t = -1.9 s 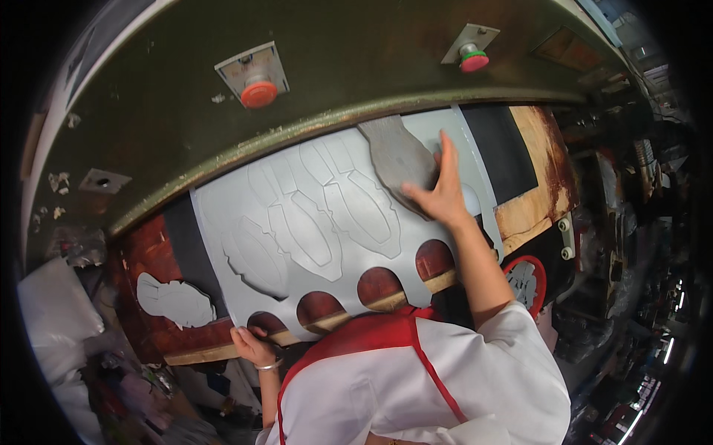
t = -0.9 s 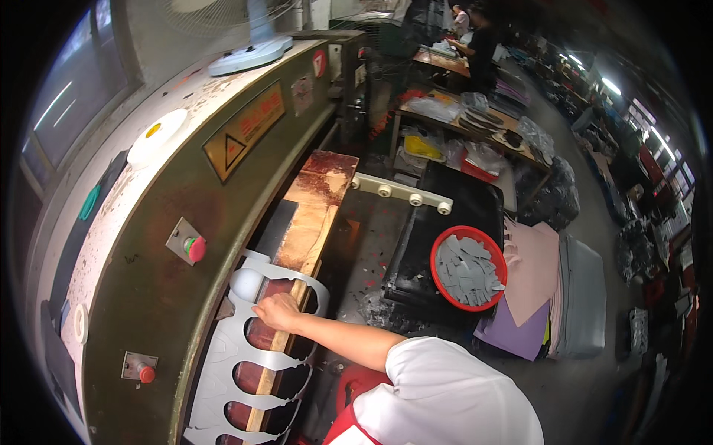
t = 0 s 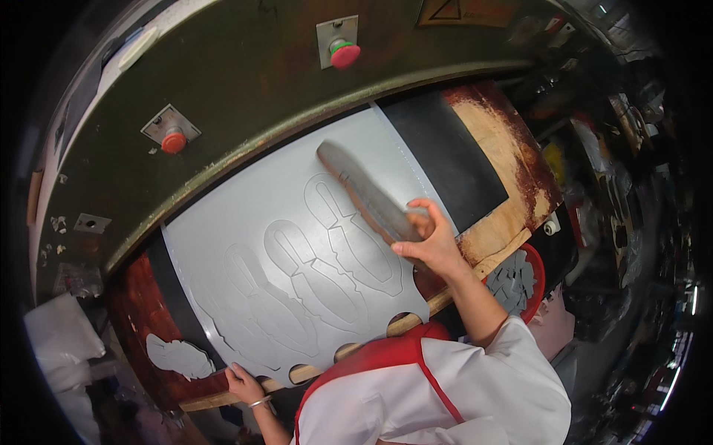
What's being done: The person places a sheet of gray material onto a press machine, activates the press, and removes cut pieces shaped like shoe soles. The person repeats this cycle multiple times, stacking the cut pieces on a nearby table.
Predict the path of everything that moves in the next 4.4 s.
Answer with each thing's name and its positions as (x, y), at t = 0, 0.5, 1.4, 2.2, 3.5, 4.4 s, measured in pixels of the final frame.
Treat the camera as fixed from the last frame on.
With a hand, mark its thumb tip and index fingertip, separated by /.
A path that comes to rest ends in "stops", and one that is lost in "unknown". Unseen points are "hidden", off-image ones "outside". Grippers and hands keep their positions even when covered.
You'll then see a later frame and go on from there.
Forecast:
sole-shaped cutting die: (368, 198) (373, 161) hidden (370, 158) (496, 208) (496, 208)
gray material sheet: (295, 245) (292, 248) (280, 194) (307, 221) (334, 255) (330, 270)
sliding wooden press board: (329, 250) (322, 251) (351, 178) (397, 184) (323, 239) (323, 239)
bunch of gray cut sole pieces: hidden hidden hidden hidden (402, 222) (352, 240)
left hand: (234, 365)/(237, 370) (223, 353)/(225, 358) (171, 259)/(170, 261) (225, 247)/(212, 240) (324, 268)/(317, 246) (358, 287)/(394, 264)
right hand: (393, 250)/(407, 206) (388, 201)/(408, 156) (379, 134)/(388, 140) (363, 203)/(378, 155) (447, 268)/(455, 231) (432, 320)/(425, 316)

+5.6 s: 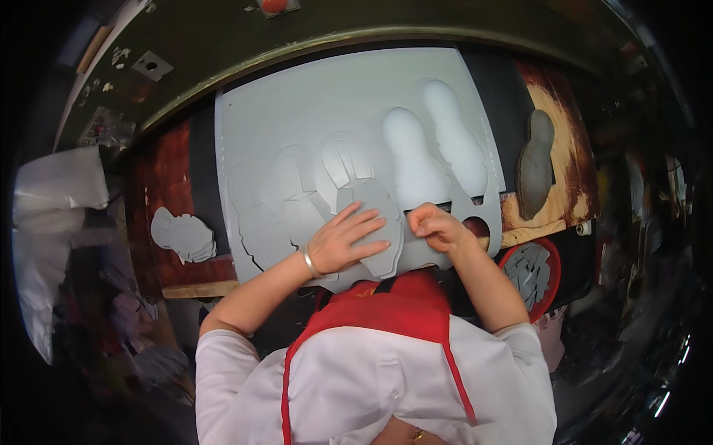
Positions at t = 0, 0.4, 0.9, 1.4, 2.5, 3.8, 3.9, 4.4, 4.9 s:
sole-shaped cutting die: (536, 165) (536, 165) (536, 165) (536, 165) (536, 165) (536, 162) (537, 163) (533, 161) (243, 150)
gray material sheet: (354, 161) (343, 170) (333, 161) (330, 163) (322, 149) (353, 150) (355, 153) (347, 152) (328, 144)
bunch of gray cut sole pieces: (368, 211) (211, 76) (307, 216) (241, 207) (89, 193) (176, 236) stops
left hand: (369, 249)/(382, 238) (197, 110)/(189, 90) (307, 237)/(309, 215) (224, 218)/(228, 205) (99, 214)/(87, 209) (301, 190)/(289, 158) (273, 171)/(254, 147) (253, 177)/(236, 162) (242, 191)/(231, 171)
right hand: (419, 234)/(421, 236) (385, 256)/(386, 247) (359, 246)/(360, 250) (308, 274)/(309, 269) (397, 227)/(397, 228) (521, 201)/(547, 181) (520, 201)/(547, 177) (518, 195)/(545, 171) (275, 198)/(270, 155)

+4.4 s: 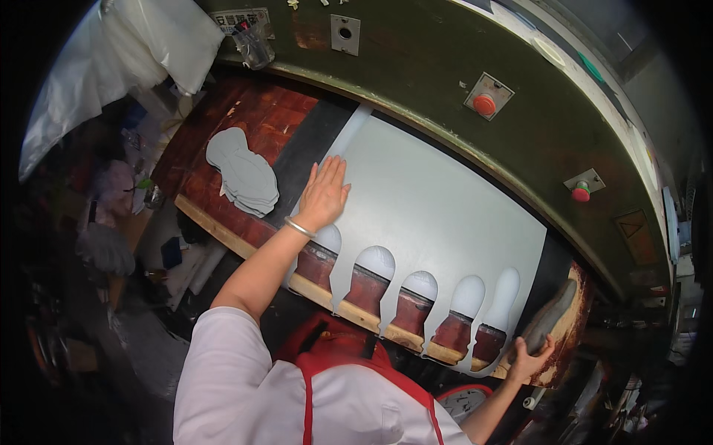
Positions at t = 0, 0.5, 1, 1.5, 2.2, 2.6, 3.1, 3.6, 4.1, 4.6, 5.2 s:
sole-shaped cutting die: (548, 318) (369, 162) (397, 137) (397, 137) (397, 137) (375, 155) (417, 177) (438, 155) (438, 155) (438, 155) (424, 189)
gray material sheet: (429, 228) (426, 213) (433, 201) (429, 187) (419, 173) (420, 205) (424, 209) (433, 188) (439, 183) (443, 185) (431, 228)
sliding wooden press board: (396, 234) (396, 234) (381, 248) (374, 252) (369, 181) (359, 214) (377, 230) (374, 240) (384, 240) (386, 231) (378, 265)
left hand: (345, 186)/(343, 162) (327, 188)/(333, 165) (327, 181)/(333, 161) (345, 165)/(337, 171) (356, 181)/(348, 187) (322, 235)/(313, 240) (312, 238)/(302, 242) (337, 181)/(326, 189) (351, 142)/(341, 150) (332, 163)/(325, 171) (295, 247)/(292, 241)
right hand: (519, 337)/(547, 330) (356, 218)/(383, 185) (528, 191)/(558, 201) (555, 209)/(587, 227) (503, 210)/(513, 209) (362, 206)/(389, 172) (397, 228)/(426, 192) (561, 164)/(586, 189) (536, 193)/(567, 209) (474, 231)/(472, 242) (410, 240)/(443, 208)

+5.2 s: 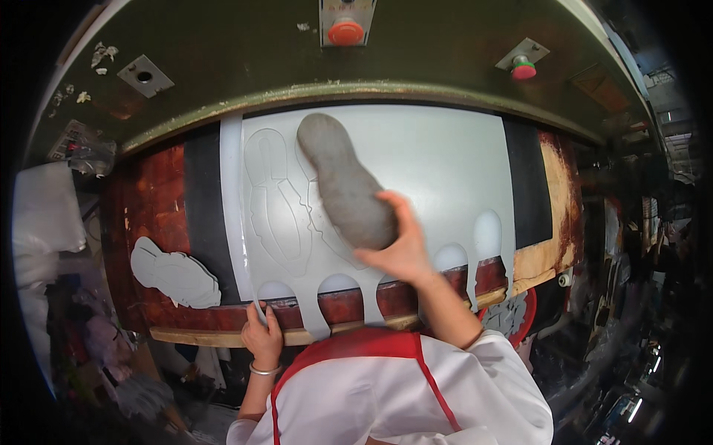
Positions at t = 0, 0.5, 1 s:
sole-shaped cutting die: (346, 184) (398, 164) (393, 112)
gray material sheet: (379, 200) (369, 206) (362, 154)
sliding wooden press board: (351, 228) (352, 228) (353, 181)
left hand: (268, 310)/(262, 306) (266, 296)/(259, 291) (239, 187)/(234, 188)
right hand: (363, 252)/(379, 197) (393, 223)/(427, 172) (481, 63)/(535, 81)

